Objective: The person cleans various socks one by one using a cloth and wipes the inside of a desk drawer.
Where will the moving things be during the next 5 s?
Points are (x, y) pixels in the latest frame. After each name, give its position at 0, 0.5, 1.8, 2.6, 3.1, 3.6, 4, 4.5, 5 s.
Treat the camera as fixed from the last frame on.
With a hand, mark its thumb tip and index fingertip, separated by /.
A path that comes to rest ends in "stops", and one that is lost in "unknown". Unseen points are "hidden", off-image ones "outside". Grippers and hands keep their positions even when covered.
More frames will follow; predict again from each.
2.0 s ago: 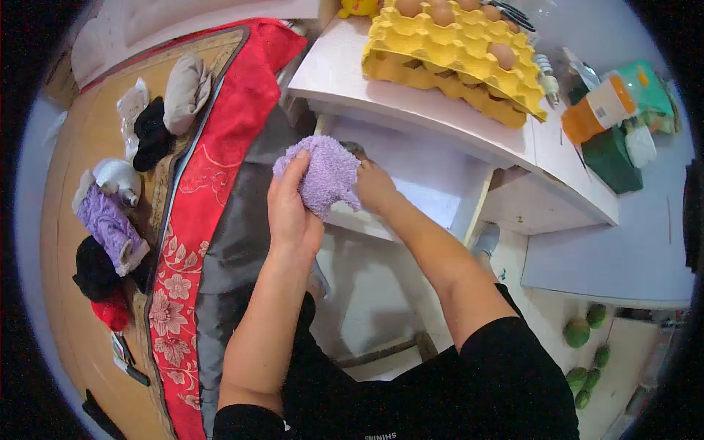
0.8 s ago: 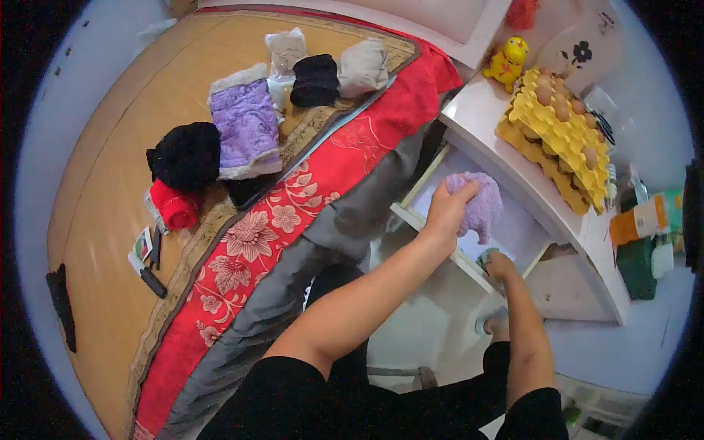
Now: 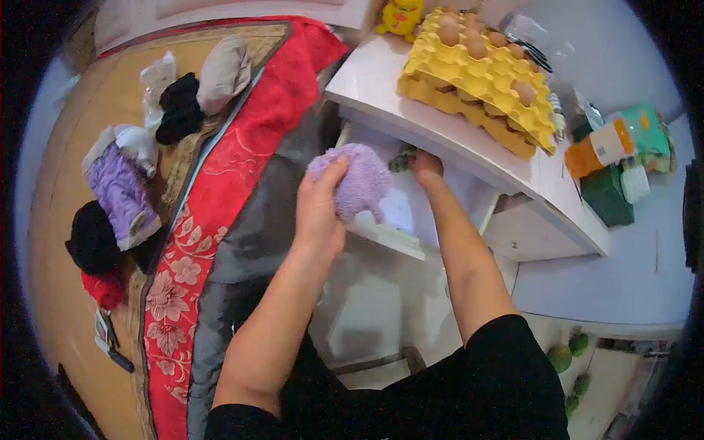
fluffy purple cloth: (356, 180) (385, 185) (349, 175) (332, 174) (430, 233) (428, 218) (427, 212) (430, 211) (423, 208)
green checked cloth: (404, 157) (440, 223) (463, 241) (373, 233) (366, 228) (323, 188) (337, 145) (339, 143) (347, 146)
left hand: (343, 159)/(346, 151) (375, 162)/(377, 156) (334, 154)/(340, 146) (313, 152)/(320, 145) (428, 216)/(421, 202) (425, 198)/(418, 183) (422, 188)/(415, 176) (428, 190)/(420, 178) (421, 186)/(411, 175)
right hand: (408, 154)/(420, 141) (447, 217)/(449, 211) (479, 253)/(477, 233) (387, 251)/(387, 240) (385, 242)/(388, 235) (335, 175)/(339, 173) (339, 159)/(343, 148) (343, 156)/(346, 148) (361, 144)/(366, 144)

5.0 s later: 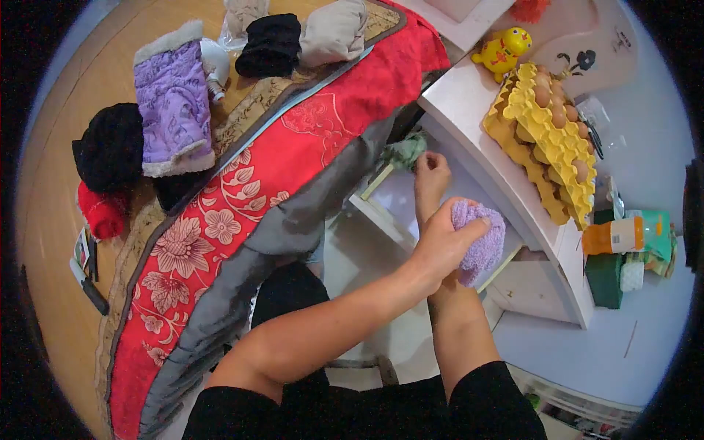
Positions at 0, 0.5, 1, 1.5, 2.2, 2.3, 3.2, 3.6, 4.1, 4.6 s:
fluffy purple cloth: (481, 240) (482, 241) (472, 226) (462, 211) (420, 177) (421, 176) (431, 189) (440, 199) (490, 263) (482, 249)
green checked cloth: (406, 151) (415, 138) (403, 171) (430, 141) (441, 148) (422, 132) (523, 274) (493, 272) (452, 211) (418, 151)
right hand: (420, 154)/(424, 155) (423, 132)/(428, 131) (408, 177)/(410, 178) (453, 160)/(450, 156) (456, 154)/(455, 150) (430, 134)/(432, 130) (527, 295)/(531, 277) (495, 277)/(495, 270) (477, 228)/(467, 219) (428, 137)/(432, 132)

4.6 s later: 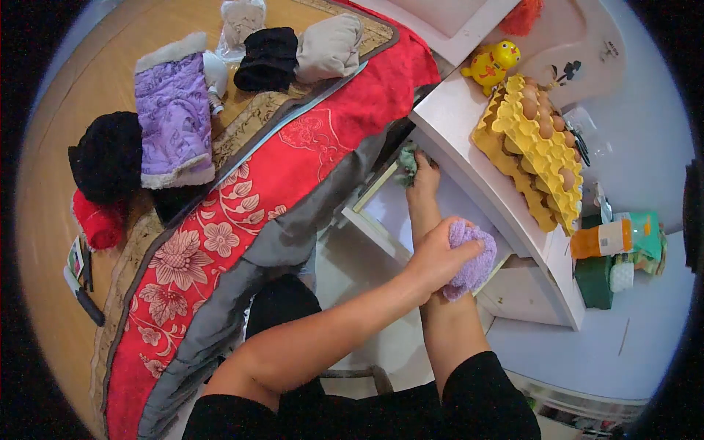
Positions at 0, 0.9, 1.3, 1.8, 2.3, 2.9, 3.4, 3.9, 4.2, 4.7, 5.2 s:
fluffy purple cloth: (473, 257) (458, 233) (423, 193) (345, 149) (368, 158) (366, 161) (387, 169) (397, 182) (417, 193) (433, 200) (442, 203)
green checked cloth: (408, 163) (418, 164) (513, 261) (415, 173) (357, 209) (378, 237) (426, 289) (460, 325) (496, 303) (470, 293) (445, 288)
left hand: (482, 243)/(473, 228) (469, 215)/(469, 208) (415, 170)/(417, 163) (319, 122)/(329, 114) (350, 131)/(362, 122) (345, 134)/(358, 125) (369, 140)/(383, 132) (386, 152)/(402, 146) (409, 165)/(421, 160) (426, 173)/(436, 168) (437, 176)/(445, 172)
right hand: (418, 150)/(422, 145) (443, 165)/(431, 159) (520, 258)/(519, 247) (419, 180)/(422, 166) (371, 221)/(366, 214) (386, 256)/(384, 246) (344, 215)/(347, 206) (472, 326)/(471, 322) (498, 312)/(500, 301) (476, 296)/(472, 287) (454, 288)/(451, 287)

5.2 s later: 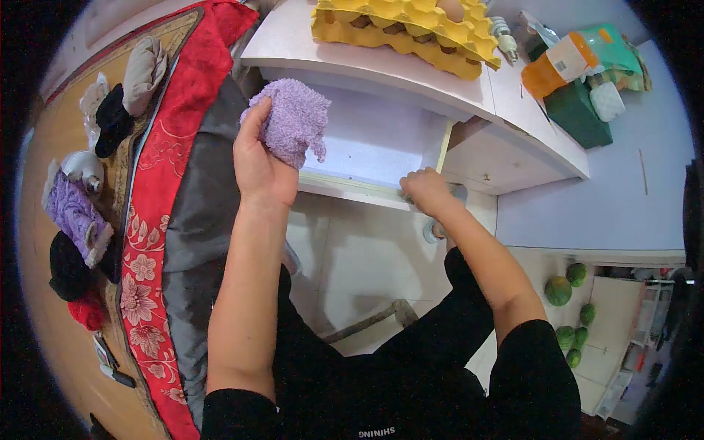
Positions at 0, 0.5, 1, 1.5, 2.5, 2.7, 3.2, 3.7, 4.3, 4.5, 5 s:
fluffy purple cloth: (293, 120) (278, 120) (267, 122) (246, 134) (225, 139) (234, 135) (232, 135) (228, 137) (245, 132) (252, 131) (234, 132)
green checked cloth: (405, 194) (364, 176) (324, 160) (389, 180) (304, 153) (297, 129) (312, 105) (327, 130) (399, 119) (410, 130) (353, 162)
left hand: (264, 101)/(277, 90) (245, 103)/(259, 89) (234, 108)/(248, 95) (213, 121)/(227, 105) (196, 128)/(208, 113) (202, 125)/(215, 110) (202, 124)/(216, 109) (198, 126)/(212, 110) (213, 120)/(226, 104) (223, 116)/(235, 102) (198, 122)/(213, 104)
right hand: (414, 189)/(411, 189) (391, 161)/(389, 157) (336, 158)/(331, 150) (392, 176)/(392, 174) (326, 166)/(315, 163) (313, 154)/(305, 147) (322, 131)/(316, 124) (348, 150)/(331, 142) (408, 113)/(411, 99) (414, 145)/(416, 140) (366, 173)/(367, 172)

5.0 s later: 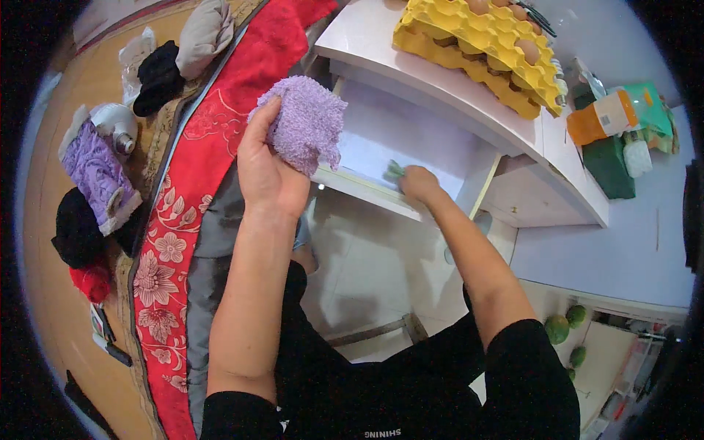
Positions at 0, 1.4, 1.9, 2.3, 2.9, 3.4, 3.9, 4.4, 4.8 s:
fluffy purple cloth: (305, 122) (329, 119) (314, 119) (345, 127) (395, 244) (363, 257) (361, 277) (348, 273) (361, 264)
green checked cloth: (395, 173) hidden (427, 201) (446, 215) (451, 252) (433, 272) (427, 283) (426, 273) (419, 263)
left hand: (267, 102)/(286, 87) (283, 97)/(296, 87) (287, 95)/(301, 83) (311, 95)/(334, 90) (434, 217)/(432, 198) (399, 243)/(398, 230) (393, 271)/(401, 252) (381, 260)/(379, 245) (392, 238)/(390, 239)
right hand: (406, 186)/(406, 185) (321, 162)/(317, 157) (432, 204)/(426, 198) (462, 201)/(453, 191) (446, 240)/(435, 230) (419, 265)/(418, 260) (430, 263)/(418, 257) (439, 250)/(431, 240) (420, 271)/(408, 256)

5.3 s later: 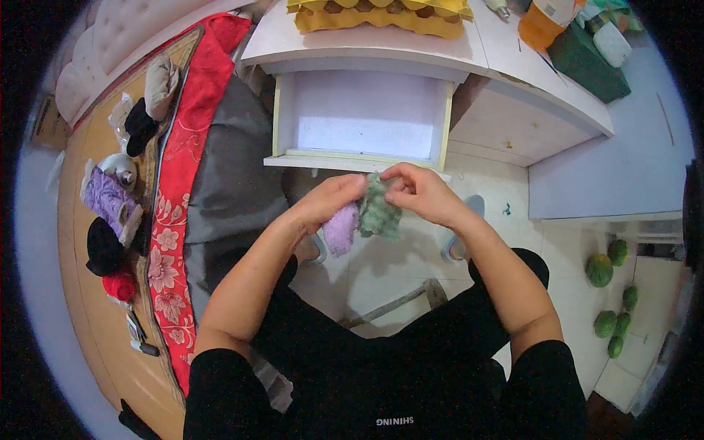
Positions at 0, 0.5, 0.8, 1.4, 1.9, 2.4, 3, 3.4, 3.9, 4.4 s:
fluffy purple cloth: (341, 225) (345, 223) (345, 229) (333, 218) (338, 215) (346, 219) (366, 193) (371, 148) (331, 135) (327, 133)
green checked cloth: (380, 209) (387, 216) (398, 221) (379, 208) (390, 185) (379, 186) (493, 177) (493, 177) (493, 177) hidden
left hand: (369, 196)/(375, 193) (372, 210)/(375, 187) (374, 216)/(372, 198) (355, 191)/(350, 183) (363, 186)/(366, 182) (371, 188)/(373, 172) (369, 141)/(380, 150) (349, 131)/(355, 120) (291, 124)/(303, 126) (306, 151)/(290, 131)
right hand: (391, 198)/(385, 181) (391, 207)/(384, 196) (388, 209)/(380, 205) (395, 207)/(402, 198) (397, 184)/(390, 177) (395, 179)/(394, 170) (517, 175)/(523, 178) (402, 150)/(400, 124) (362, 109)/(356, 104) (335, 101)/(322, 97)

